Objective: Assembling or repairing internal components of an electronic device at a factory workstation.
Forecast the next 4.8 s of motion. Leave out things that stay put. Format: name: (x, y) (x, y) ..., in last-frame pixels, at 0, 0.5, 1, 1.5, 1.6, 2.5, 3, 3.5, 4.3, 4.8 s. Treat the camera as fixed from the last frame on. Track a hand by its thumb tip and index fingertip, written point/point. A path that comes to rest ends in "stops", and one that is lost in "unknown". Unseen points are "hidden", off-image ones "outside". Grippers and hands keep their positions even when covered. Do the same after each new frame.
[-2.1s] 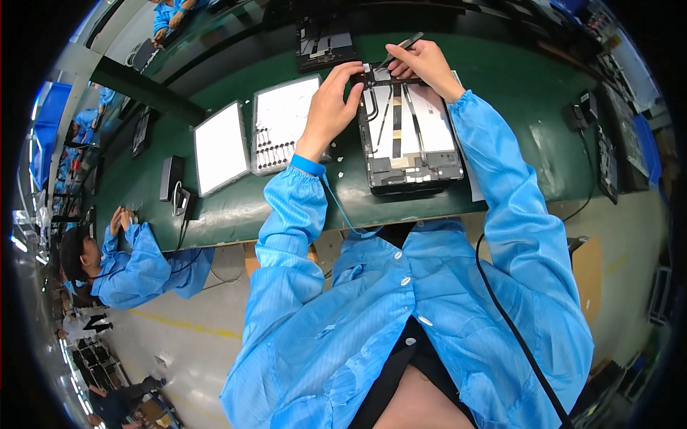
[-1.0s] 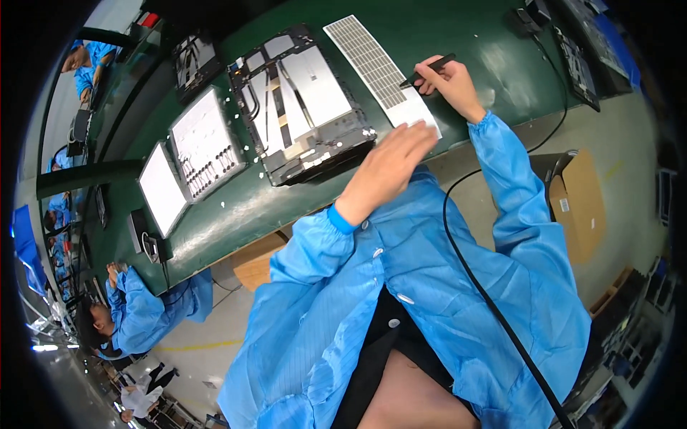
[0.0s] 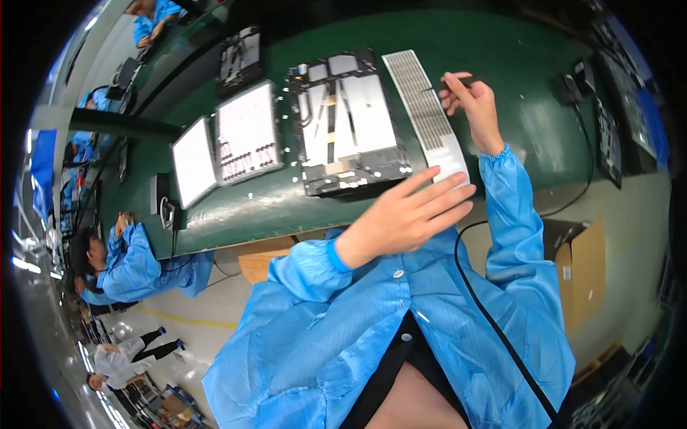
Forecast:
black tweezers: (453, 84) (388, 35) (390, 37) (397, 29) (340, 41) (248, 102) (248, 101) (247, 95) (245, 95) (242, 97)
left hand: (427, 207)/(461, 196) (337, 76)/(344, 62) (347, 77)/(354, 63) (289, 111)/(290, 91) (251, 149)/(249, 140) (227, 156)/(230, 154) (250, 130)/(245, 128) (244, 128)/(238, 128) (249, 133)/(242, 131) (234, 133)/(229, 129)
right hand: (446, 74)/(439, 79) (374, 30)/(377, 38) (376, 32)/(381, 40) (370, 26)/(364, 25) (314, 50)/(309, 48) (247, 119)/(241, 110) (248, 118)/(245, 107) (242, 115)/(242, 103) (243, 113)/(244, 102) (238, 116)/(235, 100)

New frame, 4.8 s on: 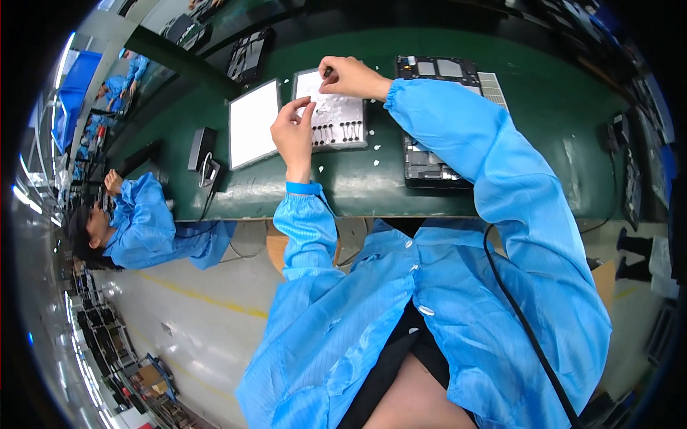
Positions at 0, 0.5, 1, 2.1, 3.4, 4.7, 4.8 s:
black tweezers: (327, 73) (461, 41) (475, 71) (464, 74) (511, 49) (530, 145) (540, 138)
small black wired component: (319, 92) (419, 54) (452, 70) (449, 76) hidden hidden hidden
left hand: (313, 105)/(308, 101) (412, 57)/(409, 49) (448, 72)/(445, 68) (445, 77)/(437, 71) (408, 126)/(401, 103) (498, 174)/(499, 165) (502, 175)/(506, 164)
right hand: (318, 90)/(319, 73) (430, 50)/(438, 47) (457, 74)/(465, 66) (447, 75)/(457, 65) (501, 41)/(484, 41) (526, 137)/(521, 140) (537, 130)/(530, 132)

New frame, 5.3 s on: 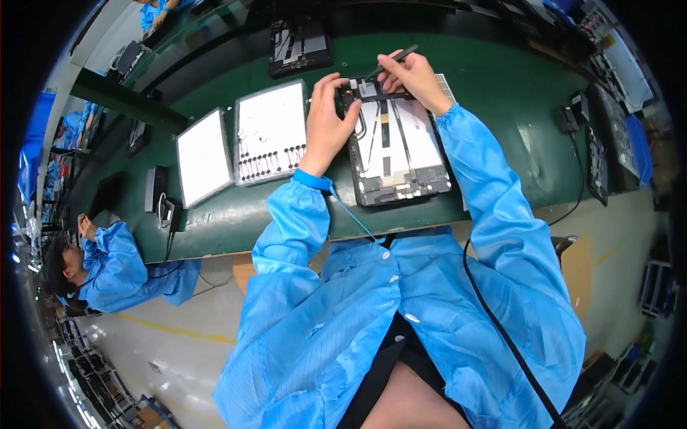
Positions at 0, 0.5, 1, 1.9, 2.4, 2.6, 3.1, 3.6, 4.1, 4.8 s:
black tweezers: (392, 61) (386, 65) (400, 57) (480, 149) (467, 99) (427, 68) (422, 70) (437, 66) (275, 105) (273, 104)
left hand: (357, 102)/(346, 82) (357, 100)/(350, 85) (361, 99)/(362, 93) (451, 184)/(457, 174) (450, 162)/(451, 153) (385, 98)/(387, 92) (384, 94)/(390, 84) (393, 100)/(398, 88) (275, 177)/(278, 185) (268, 140)/(263, 138)
right hand: (380, 61)/(381, 67) (373, 63)/(377, 69) (385, 57)/(384, 59) (472, 146)/(468, 146) (463, 91)/(454, 93) (423, 62)/(417, 68) (413, 66)/(412, 70) (420, 62)/(417, 59) (271, 122)/(270, 107) (259, 126)/(261, 112)

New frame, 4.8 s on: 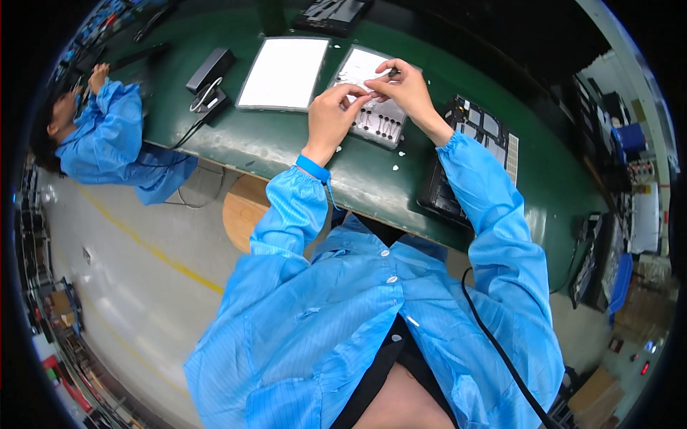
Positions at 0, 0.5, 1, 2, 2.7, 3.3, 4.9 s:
black tweezers: (392, 74) (387, 75) (452, 84) (522, 132) (498, 131) (492, 125) (557, 188)
small black wired component: (371, 93) (365, 95) (425, 88) (502, 125) (487, 132) (482, 130) hidden
left hand: (368, 99)/(364, 94) (359, 104)/(357, 102) (416, 93)/(413, 84) (497, 124)/(498, 121) (490, 137)/(487, 131) (488, 133)/(483, 125) (470, 157)/(480, 153)
right hand: (367, 82)/(374, 72) (365, 84)/(373, 74) (431, 85)/(434, 78) (509, 125)/(510, 124) (486, 128)/(493, 120) (478, 124)/(487, 116) (557, 174)/(546, 164)

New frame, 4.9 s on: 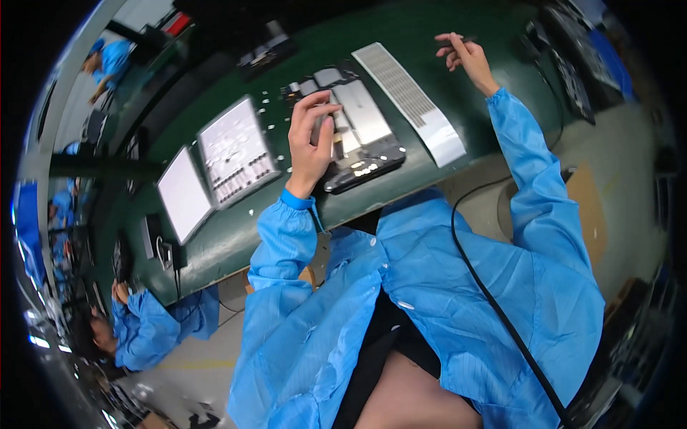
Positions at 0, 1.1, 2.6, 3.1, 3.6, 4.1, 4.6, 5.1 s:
black tweezers: (462, 43) (448, 95) (334, 56) (449, 88) (433, 95) (378, 48) (361, 55) (370, 49)
left hand: (336, 117)/(340, 104) (422, 143)/(430, 132) (314, 103)/(314, 91) (415, 136)/(416, 121) (413, 137)/(414, 125) (349, 94)/(350, 90) (330, 89)/(333, 80) (340, 88)/(341, 75)
right hand: (446, 33)/(431, 35) (444, 93)/(435, 94) (319, 58)/(323, 63) (440, 84)/(434, 83) (426, 93)/(421, 94) (370, 45)/(367, 54) (349, 53)/(352, 62) (350, 53)/(351, 49)

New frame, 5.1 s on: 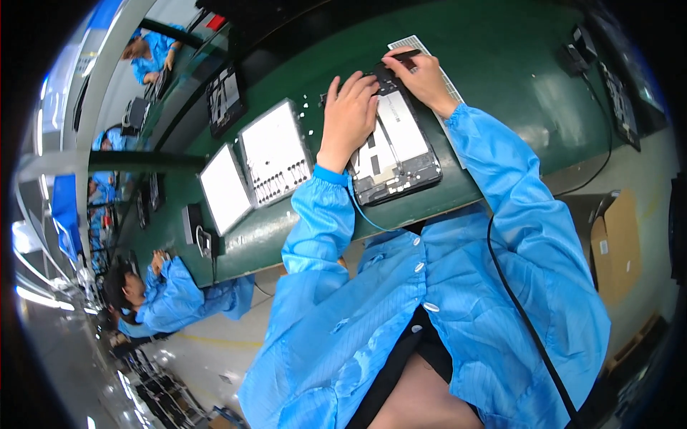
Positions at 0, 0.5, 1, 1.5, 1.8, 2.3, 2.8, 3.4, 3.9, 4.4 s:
black tweezers: (405, 56) (325, 109) (262, 142) (263, 140) (270, 130) (275, 128) (271, 139) (304, 86) (416, 66) (393, 84)
small black wired component: hidden (261, 168) (255, 168) (248, 168) (249, 167) (258, 158) (253, 163) (281, 116) (391, 77) (384, 91)
left hand: (374, 98)/(375, 84) (308, 194)/(309, 194) (317, 194)/(316, 203) (290, 194)/(295, 198) (257, 166)/(257, 166) (265, 156)/(263, 154) (258, 158)/(262, 154) (268, 153)/(268, 154) (304, 126)/(301, 116) (369, 94)/(364, 91)
right hand: (384, 61)/(385, 56) (321, 111)/(300, 115) (271, 155)/(262, 153) (261, 154)/(256, 145) (261, 143)/(264, 132) (265, 142)/(269, 133) (262, 158)/(262, 147) (295, 106)/(297, 96) (397, 78)/(401, 70) (383, 92)/(384, 79)

